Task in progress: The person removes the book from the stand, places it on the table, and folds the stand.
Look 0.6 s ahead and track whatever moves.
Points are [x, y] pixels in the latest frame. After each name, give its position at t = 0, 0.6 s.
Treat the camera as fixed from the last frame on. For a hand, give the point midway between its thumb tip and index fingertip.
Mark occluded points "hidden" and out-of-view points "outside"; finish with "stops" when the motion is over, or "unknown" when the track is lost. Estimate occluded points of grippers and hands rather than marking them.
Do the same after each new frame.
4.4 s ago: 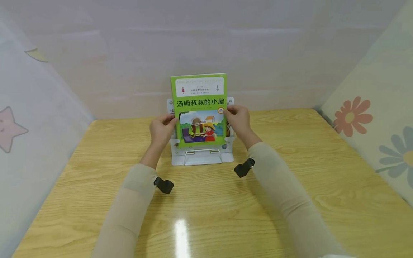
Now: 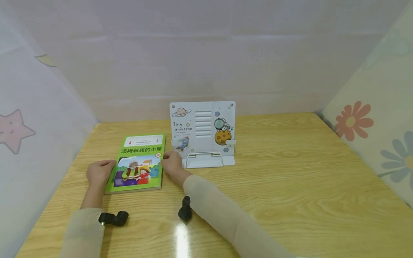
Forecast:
left hand: [115, 163] [115, 153]

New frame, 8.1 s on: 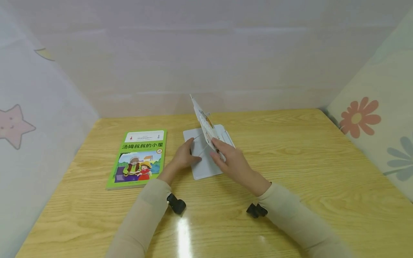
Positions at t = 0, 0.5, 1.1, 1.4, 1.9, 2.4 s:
white folding book stand: [208, 142] [210, 141] [221, 140] [220, 140] [217, 140] [210, 142]
right hand: [216, 147] [220, 145] [244, 140] [241, 140] [235, 141] [223, 145]

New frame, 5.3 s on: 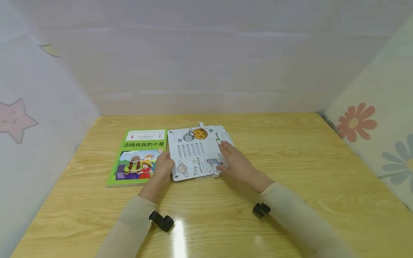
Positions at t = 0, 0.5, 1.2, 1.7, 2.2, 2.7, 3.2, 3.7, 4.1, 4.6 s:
right hand: [222, 157] [235, 159] [229, 163] [229, 164] [230, 165] [221, 167] [215, 169] [214, 168] [216, 151] [213, 131]

